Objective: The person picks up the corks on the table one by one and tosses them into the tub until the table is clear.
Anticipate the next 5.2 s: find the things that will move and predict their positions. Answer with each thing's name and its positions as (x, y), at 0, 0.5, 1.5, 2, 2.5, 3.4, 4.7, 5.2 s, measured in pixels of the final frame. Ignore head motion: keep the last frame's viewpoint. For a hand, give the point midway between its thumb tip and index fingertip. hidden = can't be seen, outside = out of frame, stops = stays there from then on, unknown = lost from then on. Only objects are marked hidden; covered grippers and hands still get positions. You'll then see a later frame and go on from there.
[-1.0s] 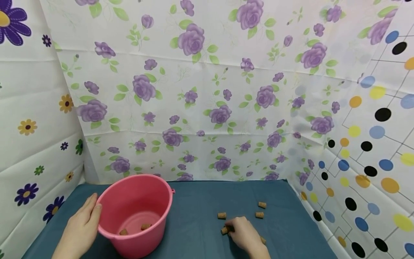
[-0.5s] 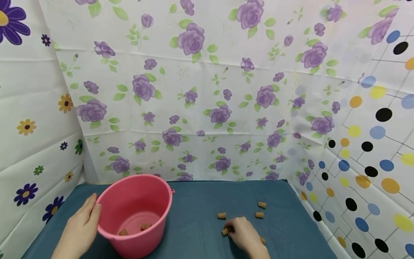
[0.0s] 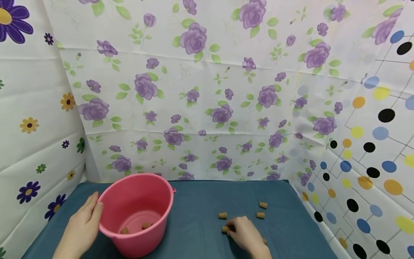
brown cork: (226, 229) (226, 226) (227, 223) (228, 223) (228, 221) (232, 216) (215, 207) (199, 203)
right hand: (223, 230) (223, 226) (223, 224) (224, 223) (225, 221) (227, 216) (211, 206) (196, 201)

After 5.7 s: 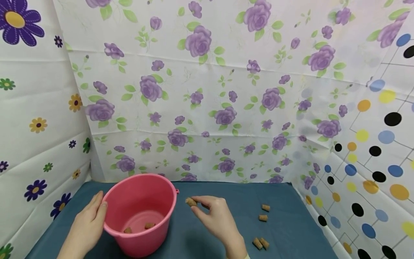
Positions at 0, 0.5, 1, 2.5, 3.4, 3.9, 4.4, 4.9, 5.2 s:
brown cork: (191, 202) (181, 202) (171, 203) (149, 201) (140, 205) (140, 205) (139, 203) hidden hidden
right hand: (188, 200) (179, 200) (169, 200) (148, 198) (140, 202) stops

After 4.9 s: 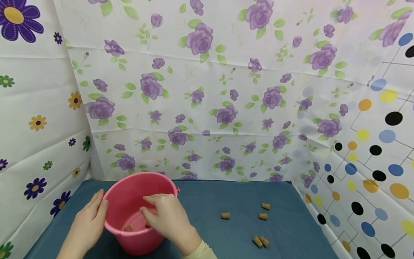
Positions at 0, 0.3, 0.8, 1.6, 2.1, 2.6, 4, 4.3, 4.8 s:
right hand: (140, 201) (140, 201) (143, 203) (163, 204) (180, 201) (190, 200) (222, 221) (233, 225) (248, 240)

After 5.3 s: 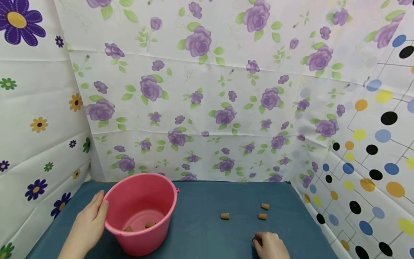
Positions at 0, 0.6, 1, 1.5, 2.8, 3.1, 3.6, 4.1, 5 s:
brown cork: hidden hidden hidden hidden (243, 233) (239, 232) (231, 224) (222, 216) (203, 203)
right hand: (249, 241) (250, 238) (251, 241) (252, 240) (235, 232) (231, 229) (224, 221) (216, 214) (198, 199)

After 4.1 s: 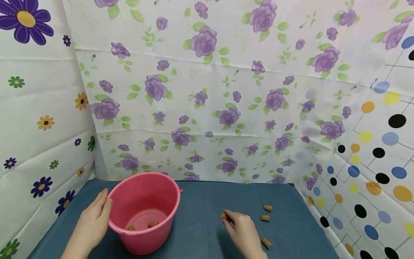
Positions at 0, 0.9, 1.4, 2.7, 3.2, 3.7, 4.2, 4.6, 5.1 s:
brown cork: (225, 217) (206, 203) (190, 199) (160, 203) (150, 204) (148, 205) (149, 204) hidden hidden
right hand: (219, 215) (202, 199) (186, 196) (156, 201) (145, 205) (144, 207) (145, 207) (146, 200) (148, 199)

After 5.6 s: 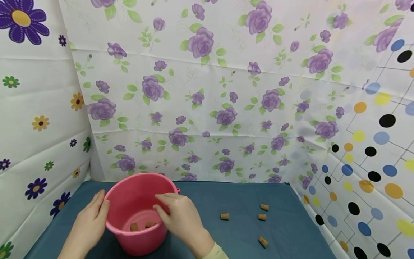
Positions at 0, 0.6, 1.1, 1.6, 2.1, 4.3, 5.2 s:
right hand: (152, 199) (177, 201) (198, 208) (215, 215) (230, 224) unknown

